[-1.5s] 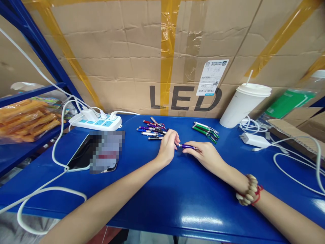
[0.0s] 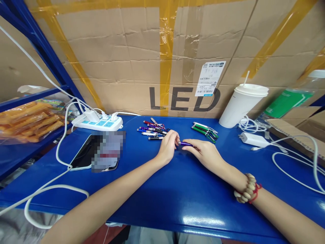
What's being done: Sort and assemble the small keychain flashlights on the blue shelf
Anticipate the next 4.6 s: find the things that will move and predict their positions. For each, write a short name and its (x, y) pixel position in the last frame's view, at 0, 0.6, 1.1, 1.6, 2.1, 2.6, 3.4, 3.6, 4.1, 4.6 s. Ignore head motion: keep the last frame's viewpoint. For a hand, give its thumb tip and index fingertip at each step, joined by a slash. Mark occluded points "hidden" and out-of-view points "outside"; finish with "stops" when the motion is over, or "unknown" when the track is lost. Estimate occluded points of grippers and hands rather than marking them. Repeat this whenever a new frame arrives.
purple keychain flashlight: (186, 144) (185, 145) (184, 146) (184, 146) (185, 146) (188, 143) (194, 131) (195, 130) stops
left hand: (176, 134)/(179, 139) (176, 134)/(179, 140) (176, 135)/(179, 141) (177, 134)/(180, 141) (177, 135)/(180, 141) (175, 132)/(177, 136) (174, 133)/(178, 138) (175, 133)/(178, 138) (178, 135)/(180, 140) (182, 140)/(182, 145)
right hand: (183, 146)/(180, 143) (182, 147)/(179, 144) (181, 148)/(177, 146) (181, 149)/(177, 146) (181, 148)/(178, 146) (187, 142)/(183, 143) (202, 138)/(194, 137) (206, 138)/(196, 136) (199, 143)/(190, 139) (176, 173)/(168, 178)

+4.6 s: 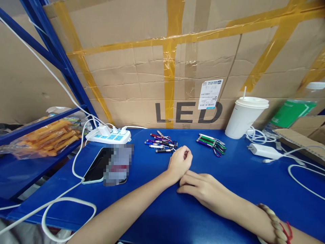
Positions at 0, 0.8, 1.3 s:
left hand: (189, 153)/(190, 158) (188, 162)/(183, 151) (187, 162)/(180, 150)
right hand: (186, 187)/(178, 192) (189, 196)/(179, 202) (192, 204)/(180, 205)

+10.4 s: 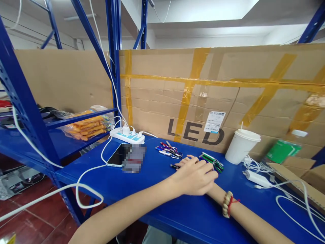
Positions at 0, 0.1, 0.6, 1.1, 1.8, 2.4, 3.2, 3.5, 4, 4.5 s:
black keychain flashlight: (176, 167) (179, 167) (194, 171) (196, 166) (192, 167) (191, 167) stops
left hand: (213, 181)/(212, 180) (206, 172)/(204, 172) (188, 165)/(186, 168) (191, 163)/(189, 164) (190, 163)/(188, 165) (191, 161)/(190, 165) (190, 156)/(195, 162) (192, 157)/(196, 164) stops
right hand: (182, 165)/(181, 170) (187, 166)/(187, 173) (188, 169)/(188, 171) (191, 165)/(190, 167) (191, 164)/(188, 170) (193, 162)/(193, 171) (188, 169)/(186, 169) (188, 170)/(186, 168) (186, 169)/(187, 172) (186, 171)/(187, 172)

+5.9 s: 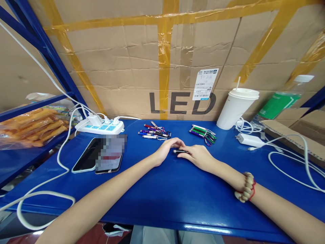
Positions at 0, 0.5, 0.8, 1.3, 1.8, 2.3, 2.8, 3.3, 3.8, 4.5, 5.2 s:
black keychain flashlight: (181, 151) (180, 152) (180, 151) (181, 152) (182, 146) (193, 135) (195, 136) stops
silver keychain flashlight: (150, 137) (150, 137) (150, 137) (150, 137) (150, 137) (150, 137) (150, 137) (150, 137) (165, 141) (178, 146) (177, 148)
left hand: (179, 140)/(184, 147) (179, 140)/(184, 147) (180, 140)/(184, 147) (180, 140)/(184, 147) (172, 138)/(175, 138) (174, 146)/(178, 148) (182, 156)/(183, 159) (176, 152)/(171, 142) (180, 152)/(187, 149) (174, 147)/(185, 143) (178, 150)/(181, 144)
right hand: (177, 154)/(175, 152) (177, 154)/(176, 153) (177, 154)/(176, 152) (177, 154)/(175, 152) (181, 147)/(180, 147) (198, 137)/(196, 136) (200, 137)/(196, 138) (184, 147)/(179, 148) (185, 147)/(183, 148) (181, 150)/(179, 148) (182, 148)/(181, 149)

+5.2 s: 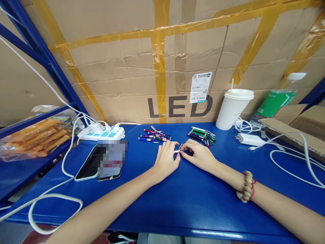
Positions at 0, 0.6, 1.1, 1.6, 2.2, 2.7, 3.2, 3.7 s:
silver keychain flashlight: (177, 151) (178, 146) (177, 146) (178, 145) (183, 148) (183, 145) (184, 150) (183, 150)
left hand: (178, 153)/(180, 147) (178, 148)/(182, 146) (177, 147)/(179, 138) (177, 146)/(178, 143) (179, 150)/(181, 148) (175, 148)/(176, 143) (171, 142)/(173, 141) (170, 142)/(174, 142)
right hand: (182, 151)/(181, 152) (182, 148)/(181, 147) (180, 148)/(177, 149) (184, 143)/(183, 148) (180, 149)/(181, 153) (180, 148)/(176, 145) (178, 152)/(177, 152) (178, 153)/(175, 151)

